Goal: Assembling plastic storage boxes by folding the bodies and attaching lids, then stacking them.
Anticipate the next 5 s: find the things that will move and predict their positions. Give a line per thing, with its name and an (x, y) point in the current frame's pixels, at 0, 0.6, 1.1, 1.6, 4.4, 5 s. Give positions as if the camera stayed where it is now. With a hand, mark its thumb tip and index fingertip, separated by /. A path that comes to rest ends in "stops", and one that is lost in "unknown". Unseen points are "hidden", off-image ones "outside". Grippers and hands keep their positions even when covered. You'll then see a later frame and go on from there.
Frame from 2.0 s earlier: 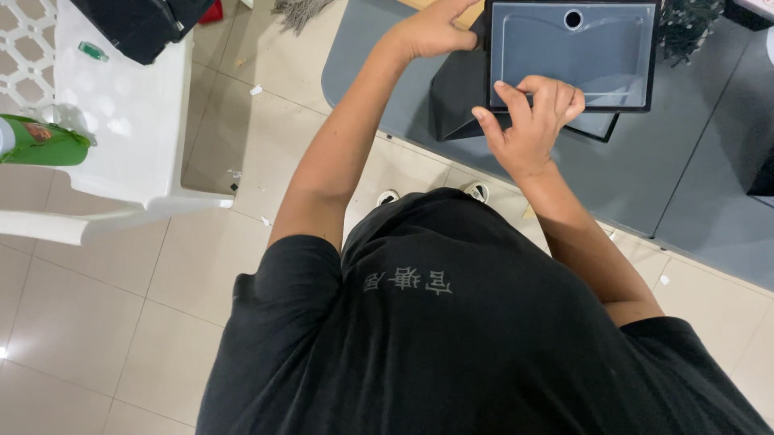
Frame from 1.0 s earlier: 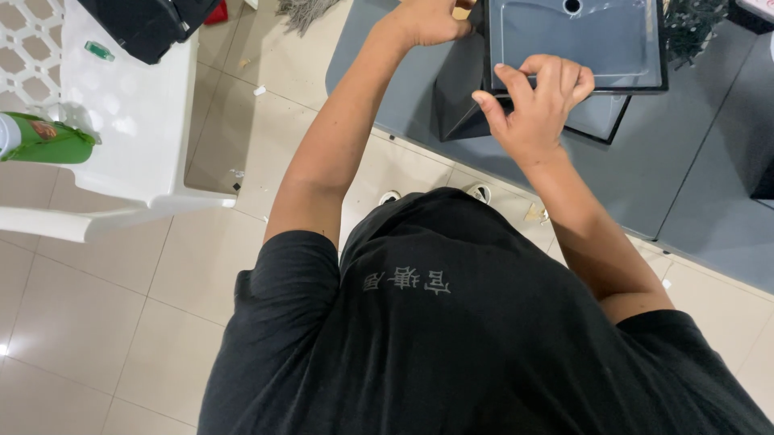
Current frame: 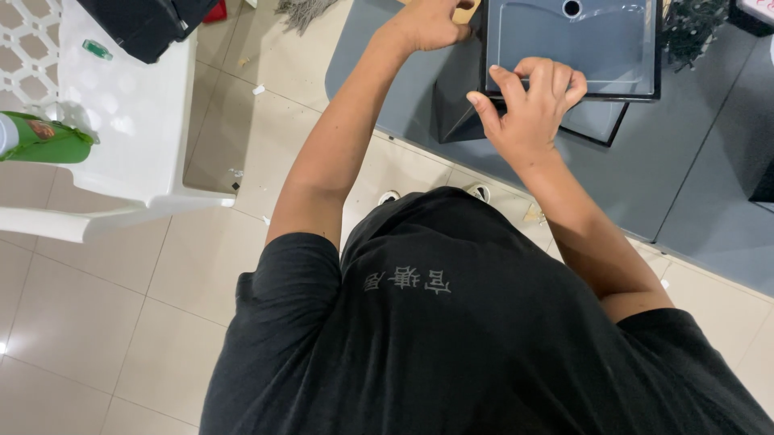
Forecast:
black plastic storage box with clear lid: (556, 52) (558, 51) (557, 50) (556, 51) (562, 37) (557, 25)
left hand: (468, 32)/(469, 5) (496, 5)/(474, 16) (494, 2)/(477, 11) (492, 3)/(478, 11) outside outside
right hand: (472, 95)/(495, 71) (476, 97)/(497, 73) (470, 105)/(497, 74) (473, 105)/(498, 75) (479, 93)/(499, 60) (480, 91)/(500, 56)

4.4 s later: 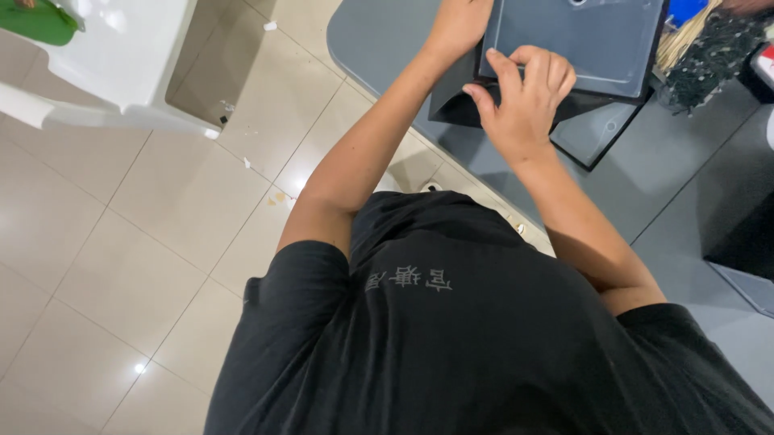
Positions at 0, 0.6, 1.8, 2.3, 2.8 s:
black plastic storage box with clear lid: (562, 48) (558, 34) (569, 26) (566, 31) (564, 32)
right hand: (470, 88)/(493, 58) (470, 87)/(495, 54) (483, 76)/(504, 34) (484, 75)/(502, 33) (487, 81)/(503, 33)

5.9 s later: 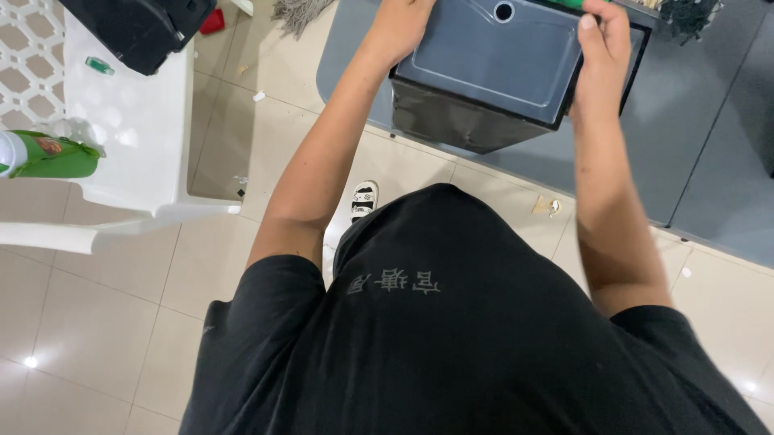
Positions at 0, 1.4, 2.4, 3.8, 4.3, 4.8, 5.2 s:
black plastic storage box with clear lid: (486, 66) (485, 75) (478, 76) (458, 74) (457, 77) (447, 60) (445, 64)
left hand: outside/(425, 2) outside (506, 19)/outside (539, 66)/(537, 17) (535, 72)/(535, 23) (526, 45)/outside (524, 51)/(522, 1)
right hand: (584, 23)/(586, 9) (568, 53)/(572, 41) (567, 56)/(563, 47) (555, 55)/(551, 58) (550, 60)/(547, 53) (534, 88)/(533, 59) (522, 90)/(523, 65)

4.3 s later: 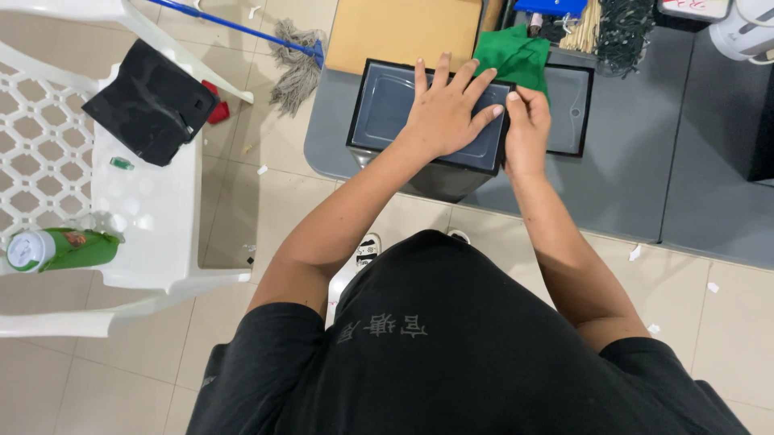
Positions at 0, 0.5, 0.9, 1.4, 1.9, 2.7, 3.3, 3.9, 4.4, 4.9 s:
black plastic storage box with clear lid: (429, 123) (418, 109) (417, 113) (417, 114) (420, 103) (424, 84) (458, 114) (460, 97) (460, 92) (449, 93)
left hand: (497, 111)/(490, 68) (484, 89)/(474, 46) (484, 95)/(475, 52) (491, 129)/(485, 99) (486, 157)/(494, 90) (377, 56)/(345, 50) (427, 48)/(422, 41) (422, 46)/(394, 34) (410, 48)/(398, 49) (399, 48)/(389, 47)
right hand: (513, 96)/(511, 90) (504, 123)/(500, 96) (494, 125)/(493, 101) (494, 122)/(493, 100) (509, 67)/(493, 51) (509, 59)/(503, 55) (486, 72)/(488, 47) (464, 93)/(473, 40) (491, 53)/(504, 14) (493, 60)/(533, 12)

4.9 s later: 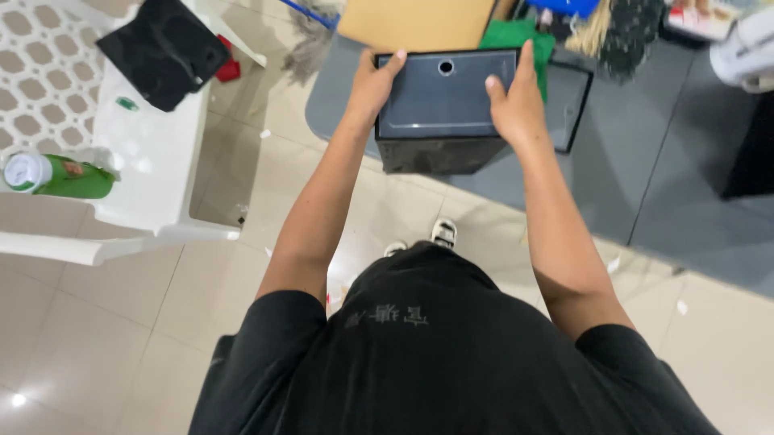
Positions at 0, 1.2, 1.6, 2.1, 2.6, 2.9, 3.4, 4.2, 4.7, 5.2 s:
black plastic storage box with clear lid: (444, 104) (507, 82) (540, 74) (548, 59) (590, 71) (625, 51) (760, 3) (755, 1) (717, 24) (721, 23)
left hand: (401, 52)/(392, 48) (453, 115)/(425, 30) (480, 128)/(462, 63) (495, 126)/(474, 71) (534, 131)/(519, 70) (563, 78)/(560, 4) (673, 17)/outside (702, 11)/outside (686, 2)/outside outside
right hand: (490, 80)/(533, 41) (561, 100)/(566, 74) (581, 132)/(601, 108) (607, 128)/(622, 110) (648, 131)/(662, 114) (685, 82)/(711, 59) outside outside outside outside/(761, 34)

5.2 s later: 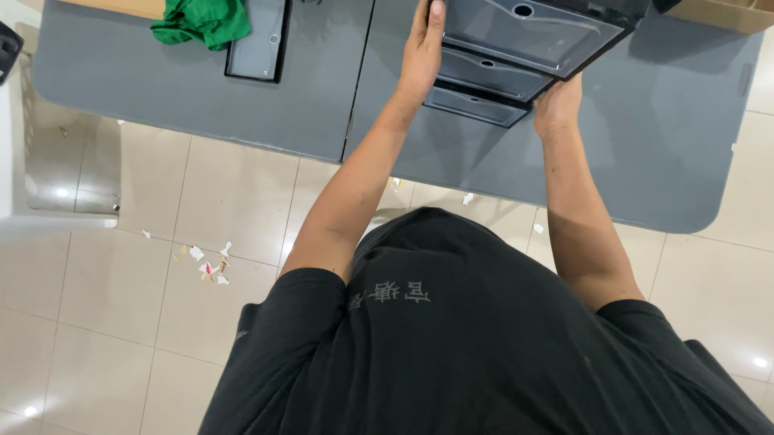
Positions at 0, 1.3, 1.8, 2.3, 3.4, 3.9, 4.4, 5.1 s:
black plastic storage box with clear lid: (532, 27) (533, 28) (539, 27) (578, 6) (578, 6) hidden hidden hidden
left hand: (437, 7)/outside (422, 9)/outside (428, 8)/outside (423, 27)/(405, 12) (462, 16)/outside (468, 10)/outside outside outside
right hand: (576, 55)/(552, 44) (616, 30)/(589, 13) (597, 42)/(572, 28) (547, 114)/(541, 117) (463, 50)/outside (466, 33)/outside (454, 10)/outside outside

